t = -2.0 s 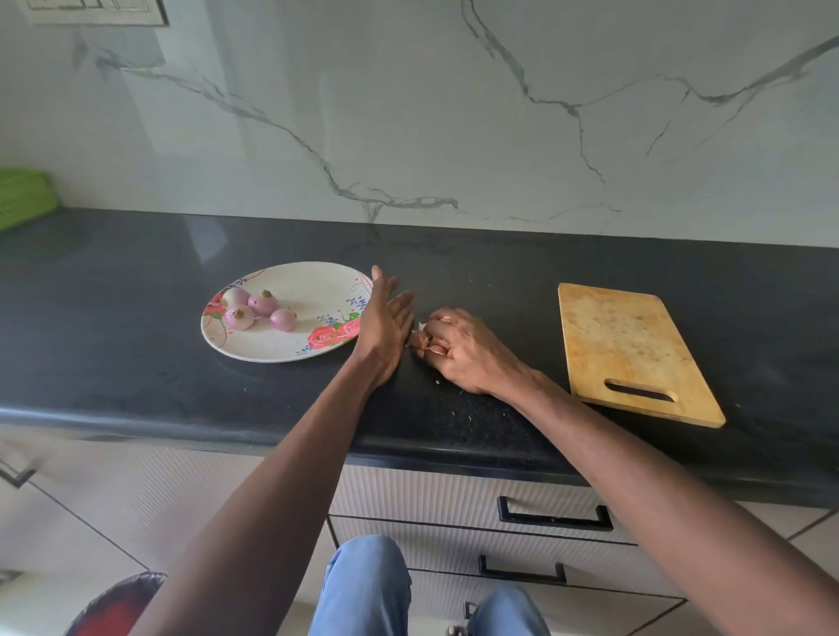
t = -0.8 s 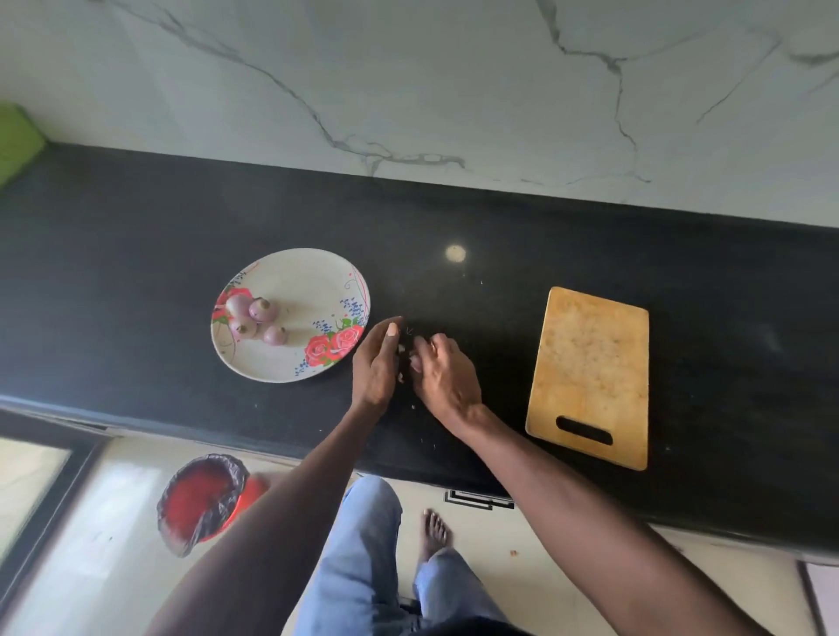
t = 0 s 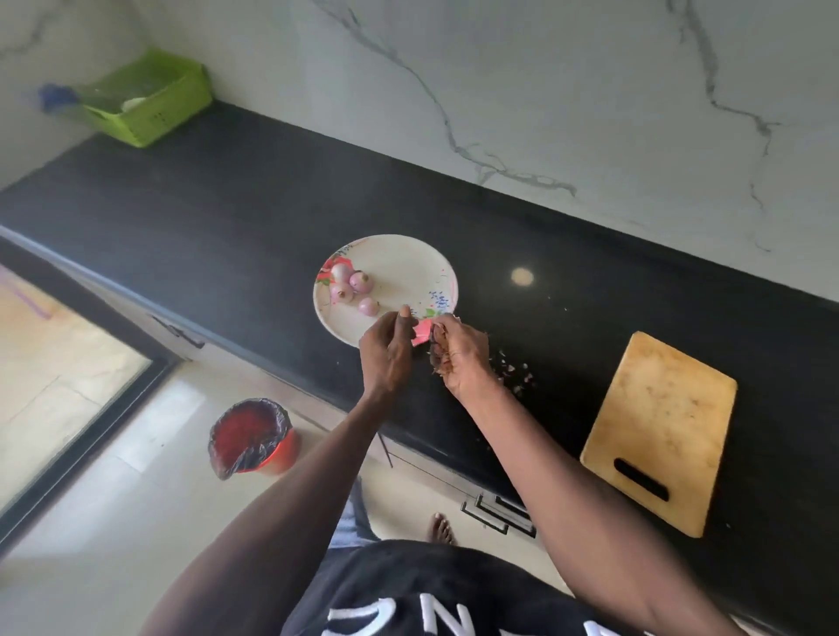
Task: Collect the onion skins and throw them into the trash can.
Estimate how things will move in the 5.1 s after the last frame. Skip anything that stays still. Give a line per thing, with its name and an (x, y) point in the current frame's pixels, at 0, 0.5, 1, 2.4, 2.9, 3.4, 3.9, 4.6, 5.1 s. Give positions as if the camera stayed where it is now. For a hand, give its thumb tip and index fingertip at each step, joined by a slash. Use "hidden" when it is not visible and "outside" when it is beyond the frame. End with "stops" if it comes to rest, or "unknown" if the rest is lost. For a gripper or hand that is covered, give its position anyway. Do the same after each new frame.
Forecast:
large handful of onion skins: (438, 349) (199, 377) (196, 398) hidden hidden hidden hidden hidden hidden
small pile of onion skin scraps: (511, 372) (511, 372) (511, 372) (511, 372) (511, 372) (511, 372) (496, 369) (487, 374) (477, 384)
left hand: (402, 308)/(416, 332) (164, 365)/(184, 393) (162, 428)/(167, 434) (173, 425)/(168, 434) (174, 354)/(185, 366) (443, 351)/(446, 357) (474, 365)/(467, 341) (475, 335)/(480, 328) (463, 344)/(469, 337)
right hand: (429, 322)/(432, 327) (178, 360)/(180, 365) (192, 394)/(189, 394) (214, 413)/(206, 417) (203, 356)/(197, 355) (481, 398)/(470, 382) (505, 377)/(538, 371) (507, 357)/(522, 337) (509, 389)/(511, 356)

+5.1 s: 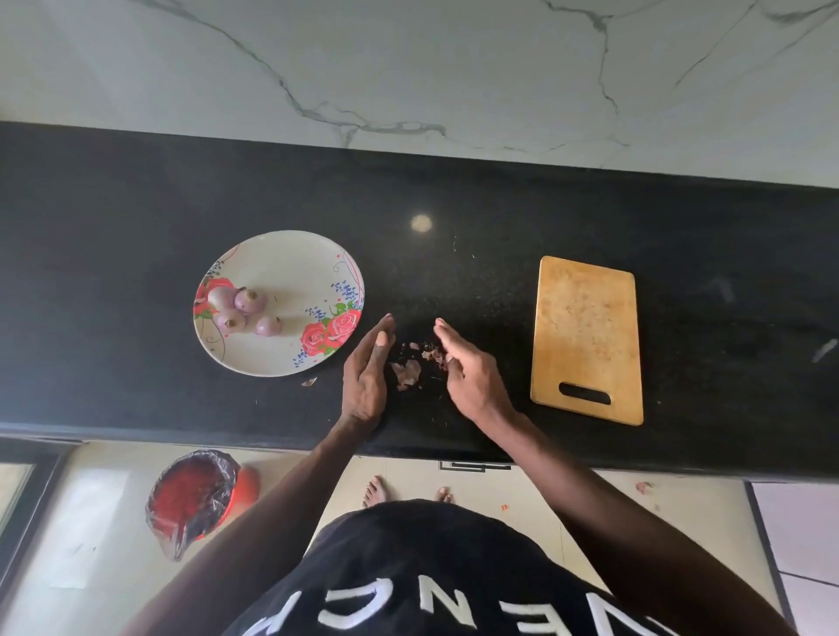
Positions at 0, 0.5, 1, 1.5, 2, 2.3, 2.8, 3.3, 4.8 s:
small pile of onion skin scraps: (417, 365) (432, 369) (422, 374) (431, 369) (423, 379) (427, 378) (443, 373) (422, 383) hidden
left hand: (389, 333)/(393, 319) (428, 342)/(438, 325) (359, 373)/(352, 369) (420, 391)/(401, 356) (404, 374)/(404, 352) (412, 362)/(412, 352) (432, 378)/(424, 342) (364, 340)/(393, 339) (339, 351)/(373, 355)
right hand: (450, 358)/(440, 324) (449, 356)/(463, 334) (429, 359)/(429, 349) (461, 364)/(455, 332) (451, 385)/(436, 354) (448, 355)/(445, 344) (441, 395)/(479, 360) (418, 400)/(438, 355) (426, 416)/(412, 405)

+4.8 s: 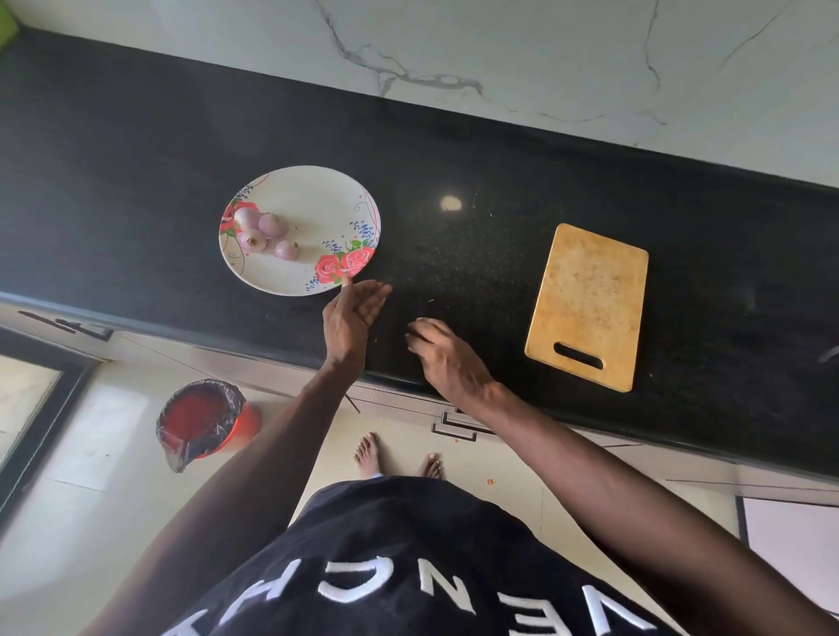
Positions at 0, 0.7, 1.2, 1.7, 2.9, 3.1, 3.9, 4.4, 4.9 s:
small pile of onion skin scraps: hidden hidden (446, 319) (480, 311) (485, 305) (487, 302) (490, 302) (484, 302) (481, 303)
left hand: (348, 278)/(379, 288) (344, 286)/(374, 296) (356, 290)/(378, 296) (461, 339)/(440, 301) (461, 361)/(453, 321) (449, 377)/(414, 337) (463, 368)/(464, 346) (446, 383)/(450, 380) (452, 373)/(456, 368)
right hand: (422, 356)/(410, 344) (440, 340)/(423, 335) (449, 322)/(456, 307) (478, 318)/(486, 306) (488, 313)/(495, 301) (487, 312)/(497, 300) (491, 309)/(499, 298) (485, 310)/(493, 299) (483, 311)/(491, 300)

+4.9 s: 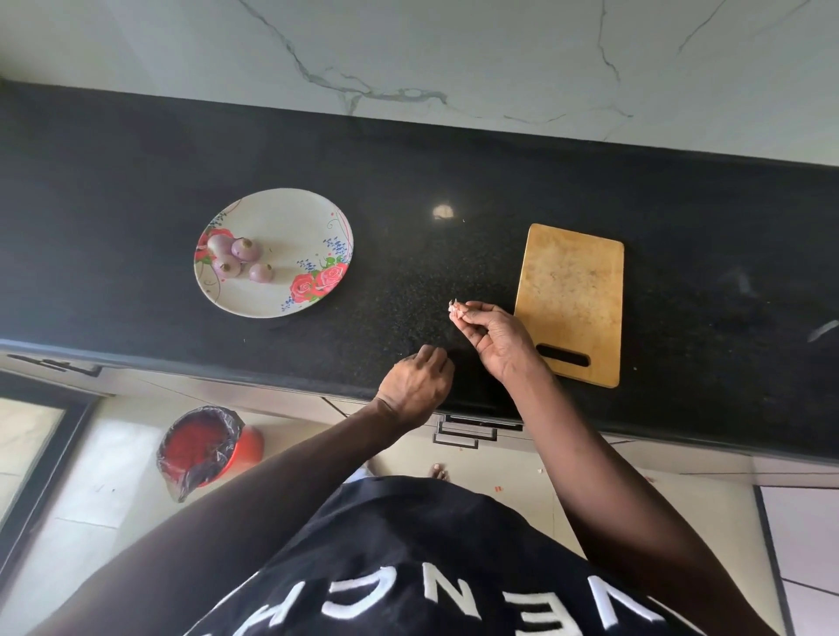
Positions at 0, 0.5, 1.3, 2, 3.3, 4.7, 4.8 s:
small pile of onion skin scraps: (456, 309) (405, 304) (95, 440) hidden hidden hidden hidden
left hand: (432, 382)/(436, 376) (359, 356)/(361, 344) (85, 468)/(84, 456) (181, 460)/(180, 457) (143, 471)/(165, 467) (519, 309)/(512, 315) (519, 307)/(510, 314)
right hand: (459, 318)/(465, 306) (406, 312)/(406, 302) (106, 443)/(96, 431) (202, 441)/(193, 444) (173, 449)/(171, 451) (609, 311)/(616, 310) (603, 313)/(606, 315)

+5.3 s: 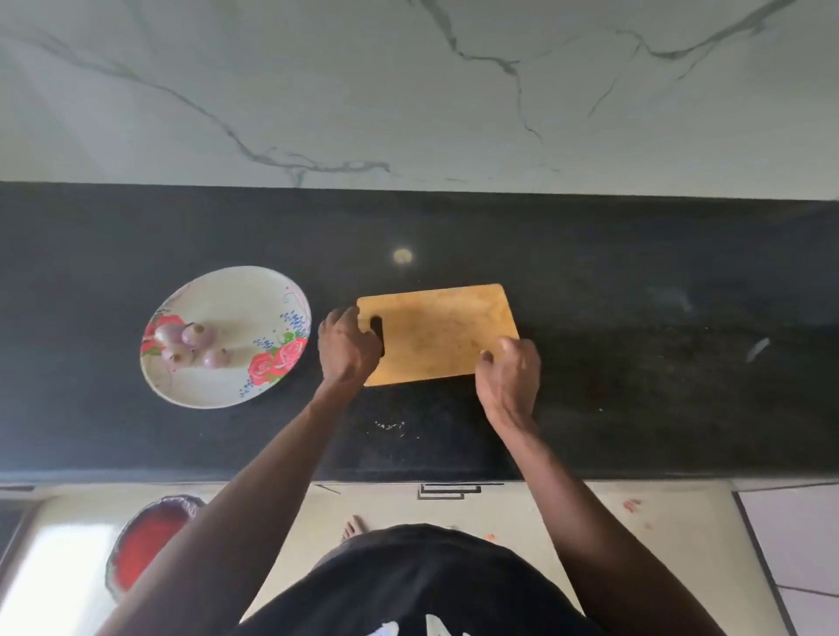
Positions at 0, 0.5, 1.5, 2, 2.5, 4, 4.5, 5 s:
wooden cutting board: (437, 333) (437, 332) (406, 342) stops
small peeled onion: (215, 358) (215, 358) (215, 358) (215, 358) (216, 357) (426, 351) stops
small peeled onion: (178, 357) (178, 357) (178, 357) (178, 357) (176, 356) (397, 346) stops
left hand: (364, 340)/(361, 326) (353, 366)/(356, 361) (329, 372)/(320, 359) (210, 373)/(199, 356) (184, 368)/(168, 350) (392, 360)/(392, 338) (393, 360)/(386, 334) (364, 360)/(356, 329)
right hand: (488, 358)/(491, 360) (494, 351)/(512, 348) (459, 367)/(487, 354) (319, 367)/(325, 343) (211, 370)/(222, 349) (415, 371)/(430, 340) (417, 369)/(433, 336) (388, 349)/(408, 322)

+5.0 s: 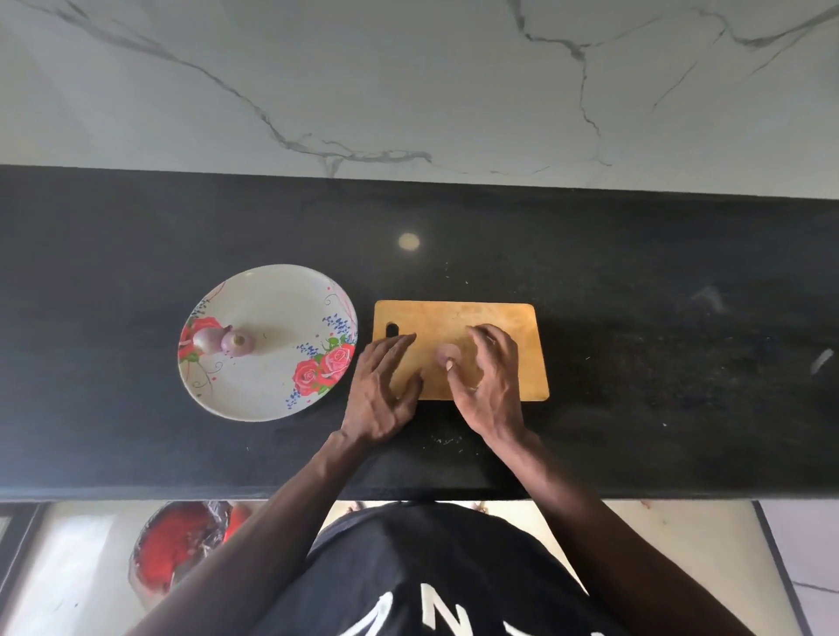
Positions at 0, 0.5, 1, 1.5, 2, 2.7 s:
pale peeled onion: (208, 340) (208, 340) (208, 339) (349, 304) (440, 318) (444, 321)
small peeled onion: (237, 342) (237, 342) (239, 336) (422, 309) (488, 318) (482, 320)
left hand: (422, 371)/(411, 337) (203, 361)/(189, 327) (213, 357)/(204, 328) (358, 319)/(343, 294) (429, 337)/(443, 310) (439, 340)/(443, 309)
right hand: (449, 360)/(467, 331) (275, 348)/(279, 315) (243, 353)/(250, 339) (414, 323)/(424, 296) (486, 335)/(485, 312) (477, 340)/(483, 309)

